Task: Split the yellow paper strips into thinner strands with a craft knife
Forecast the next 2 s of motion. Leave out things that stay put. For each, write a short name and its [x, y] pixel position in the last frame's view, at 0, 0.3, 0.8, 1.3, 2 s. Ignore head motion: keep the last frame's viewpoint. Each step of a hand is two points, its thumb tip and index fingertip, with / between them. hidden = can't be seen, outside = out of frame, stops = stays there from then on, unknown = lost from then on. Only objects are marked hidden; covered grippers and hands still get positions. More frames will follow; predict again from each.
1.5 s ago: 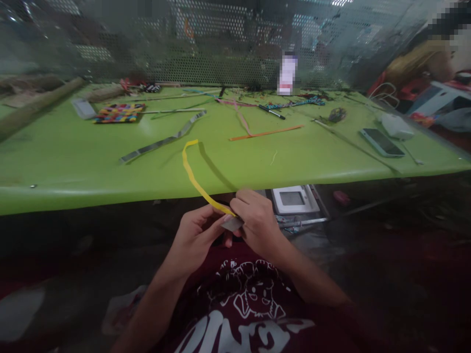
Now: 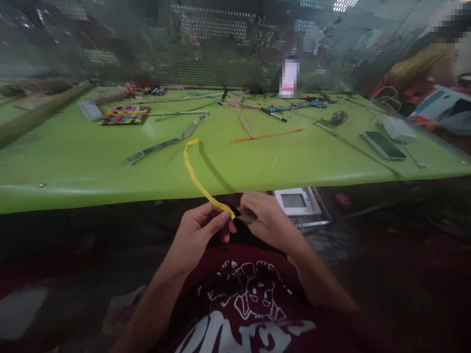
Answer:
yellow paper strip: [193, 175] [201, 178] [204, 179] [213, 179] [252, 199]
craft knife with orange handle: [252, 218] [258, 214] [255, 217] [235, 191] [251, 98]
left hand: [230, 212]/[232, 218] [236, 217]/[234, 226] [239, 222]/[238, 228] [242, 232]/[237, 242] [268, 277]/[259, 287]
right hand: [243, 212]/[247, 219] [241, 216]/[240, 220] [239, 212]/[243, 214] [230, 182]/[231, 186] [251, 90]/[247, 90]

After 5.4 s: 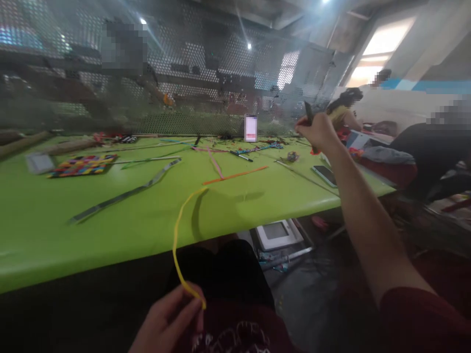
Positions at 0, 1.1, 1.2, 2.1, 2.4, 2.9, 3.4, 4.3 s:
yellow paper strip: hidden [220, 217] [222, 215] [152, 220] [145, 259] [179, 192] [174, 210] [178, 213]
craft knife with orange handle: [311, 126] [225, 212] [228, 210] [248, 234] [236, 256] [227, 267] [225, 267] [223, 269]
right hand: [298, 125]/[299, 130] [202, 203]/[200, 212] [210, 197]/[206, 210] [230, 219]/[235, 218] [209, 250]/[212, 249] [205, 262]/[213, 279] [201, 274]/[211, 287] [199, 282]/[207, 287]

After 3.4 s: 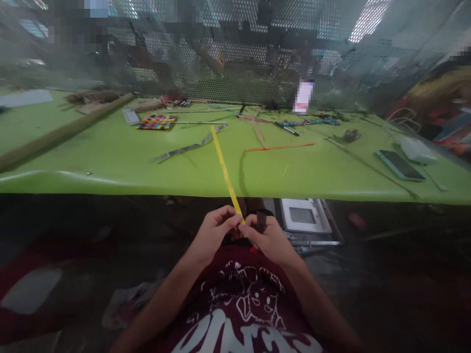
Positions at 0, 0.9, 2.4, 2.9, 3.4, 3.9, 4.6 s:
yellow paper strip: [224, 169] [226, 172] [197, 181] [189, 184] [190, 186] [191, 184] [186, 185]
craft knife with orange handle: [260, 226] [258, 227] [247, 231] stops
left hand: [243, 215]/[239, 222] [241, 220]/[238, 228] [243, 226]/[241, 231] [243, 228]/[240, 235] [245, 227]/[241, 234] stops
right hand: [240, 224]/[246, 237] [238, 230]/[243, 236] [242, 226]/[242, 232] stops

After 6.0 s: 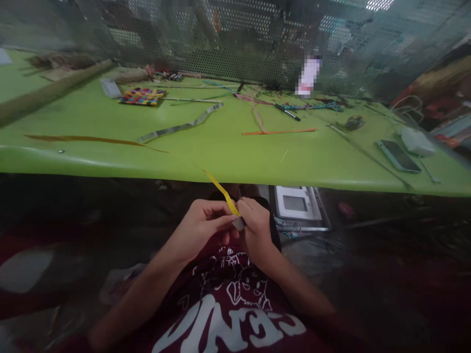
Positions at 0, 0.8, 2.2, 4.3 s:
yellow paper strip: [166, 153] [187, 147] [216, 149] [214, 162]
craft knife with orange handle: [244, 221] [260, 212] [264, 210] hidden
left hand: [242, 217]/[238, 228] [242, 219]/[237, 228] [244, 224]/[237, 229] [241, 230]/[234, 240]
right hand: [233, 205]/[236, 223] [241, 207]/[250, 217] [247, 205]/[248, 212] unknown

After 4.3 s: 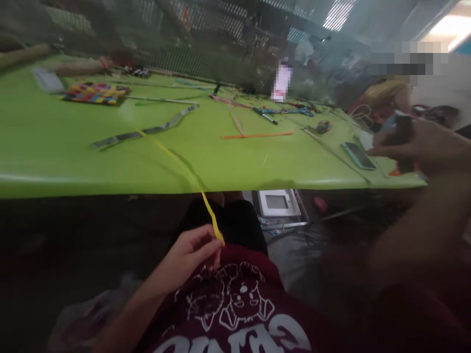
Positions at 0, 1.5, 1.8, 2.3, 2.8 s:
yellow paper strip: [190, 171] [183, 169] [182, 170] [206, 174] [225, 170]
craft knife with orange handle: hidden [242, 237] [241, 238] [242, 211] [240, 158]
left hand: [224, 243]/[218, 255] [229, 231]/[219, 238] [228, 229]/[222, 237] [238, 243]/[224, 249] [246, 261]/[233, 270]

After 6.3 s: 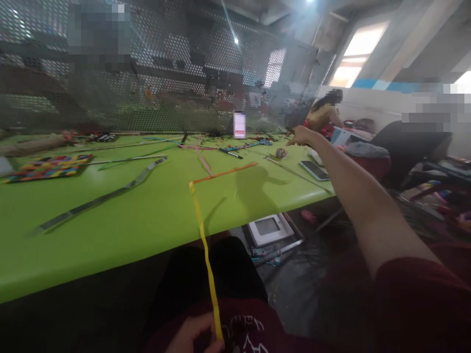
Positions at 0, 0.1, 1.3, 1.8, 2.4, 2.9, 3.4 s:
yellow paper strip: hidden [197, 240] [129, 225] [166, 219] [161, 221] [157, 215] [141, 223]
craft knife with orange handle: [298, 134] [297, 133] [212, 289] [215, 287] [215, 291] stops
right hand: [291, 127]/[299, 144] [289, 128]/[295, 142] [208, 282]/[209, 295] [207, 276]/[214, 294] [211, 278]/[215, 299] [206, 278]/[211, 296] [204, 272]/[209, 293]

